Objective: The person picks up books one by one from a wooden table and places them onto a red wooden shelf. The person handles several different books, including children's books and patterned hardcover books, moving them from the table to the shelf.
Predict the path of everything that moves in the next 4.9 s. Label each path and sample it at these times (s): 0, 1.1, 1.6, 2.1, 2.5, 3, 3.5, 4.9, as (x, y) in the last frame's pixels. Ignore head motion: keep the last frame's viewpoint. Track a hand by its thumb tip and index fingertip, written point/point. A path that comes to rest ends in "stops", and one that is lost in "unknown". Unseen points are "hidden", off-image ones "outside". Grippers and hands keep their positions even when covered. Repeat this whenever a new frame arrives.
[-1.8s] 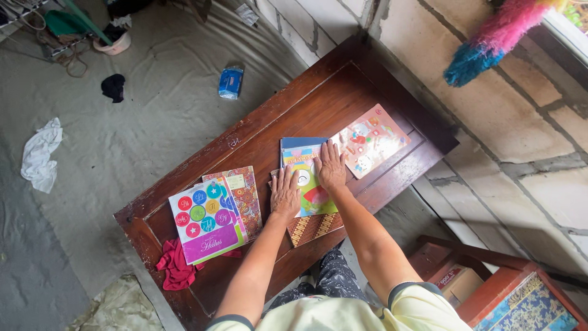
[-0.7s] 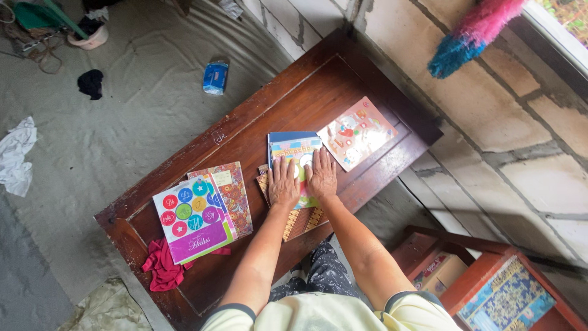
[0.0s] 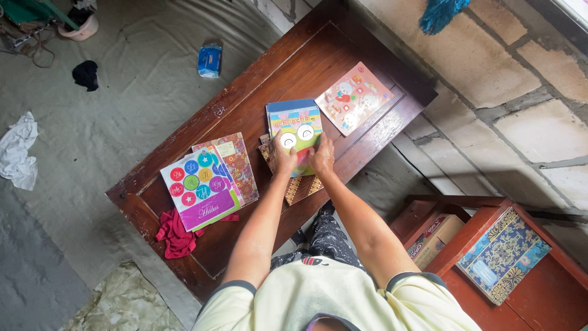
green frog cover book: (299, 142) (298, 125) (304, 126) (304, 131) (320, 138) (361, 171) (384, 199) (460, 290)
left hand: (294, 147)/(279, 128) (277, 130)/(274, 126) (279, 131)/(280, 125) (283, 142)/(281, 139) (297, 148)/(291, 138) (339, 182)/(332, 165) (364, 211)/(356, 194) (445, 293)/(450, 275)
right hand: (312, 149)/(324, 132) (322, 127)/(325, 118) (327, 125)/(331, 114) (330, 141)/(331, 133) (348, 155)/(356, 141) (389, 196)/(405, 184) (415, 230)/(430, 219) outside

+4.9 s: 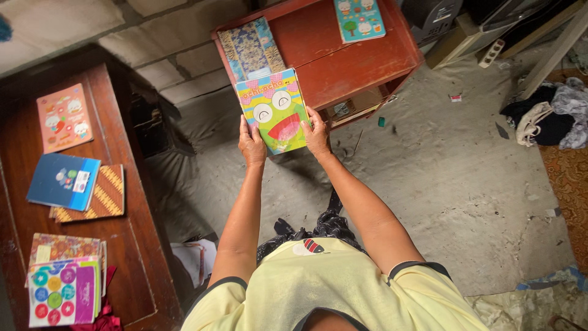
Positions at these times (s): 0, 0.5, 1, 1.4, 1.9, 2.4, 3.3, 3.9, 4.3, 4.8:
green frog cover book: (275, 111) (324, 78) (347, 56) (342, 20) (344, 16) (356, 9) (360, 13) (363, 16) (346, 23) (344, 35)
left hand: (255, 127)/(242, 116) (306, 90)/(293, 79) (328, 65)/(317, 52) (323, 30)/(313, 17) (327, 22)/(317, 12) (339, 17)/(329, 6) (346, 21)/(331, 13) (345, 30)/(344, 22) (326, 31)/(322, 18) (322, 21)/(319, 26)
right hand: (302, 122)/(306, 107) (351, 90)/(357, 76) (373, 71)/(378, 57) (368, 35)/(374, 21) (369, 31)/(376, 18) (379, 21)/(385, 8) (373, 18)/(392, 4) (374, 10)/(378, 7) (363, 19)/(368, 11) (372, 14)/(365, 22)

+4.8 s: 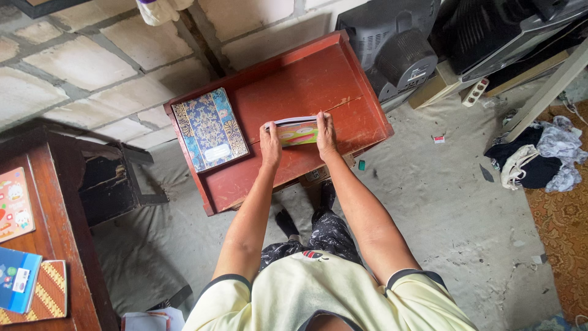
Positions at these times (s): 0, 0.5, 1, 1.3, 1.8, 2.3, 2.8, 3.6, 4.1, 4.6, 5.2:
green frog cover book: (297, 132) (294, 133) (293, 136) (294, 137) (288, 109) (305, 102) (308, 102) (318, 83) (323, 81) (331, 75) (331, 75)
left hand: (272, 123)/(271, 123) (270, 125)/(271, 125) (272, 139)/(272, 133) (270, 135)/(271, 132) (263, 108)/(265, 108) (290, 134)/(283, 120) (292, 129)/(285, 115) (307, 105)/(301, 96) (316, 108)/(298, 92) (311, 103)/(296, 88) (283, 135)/(273, 123)
right hand: (322, 115)/(317, 118) (319, 117)/(316, 120) (319, 116)/(316, 119) (321, 115)/(317, 119) (317, 129)/(322, 117) (330, 121)/(334, 110) (332, 126)/(339, 112) (343, 103)/(349, 91) (337, 106)/(352, 93) (335, 103)/(346, 93) (313, 126)/(316, 116)

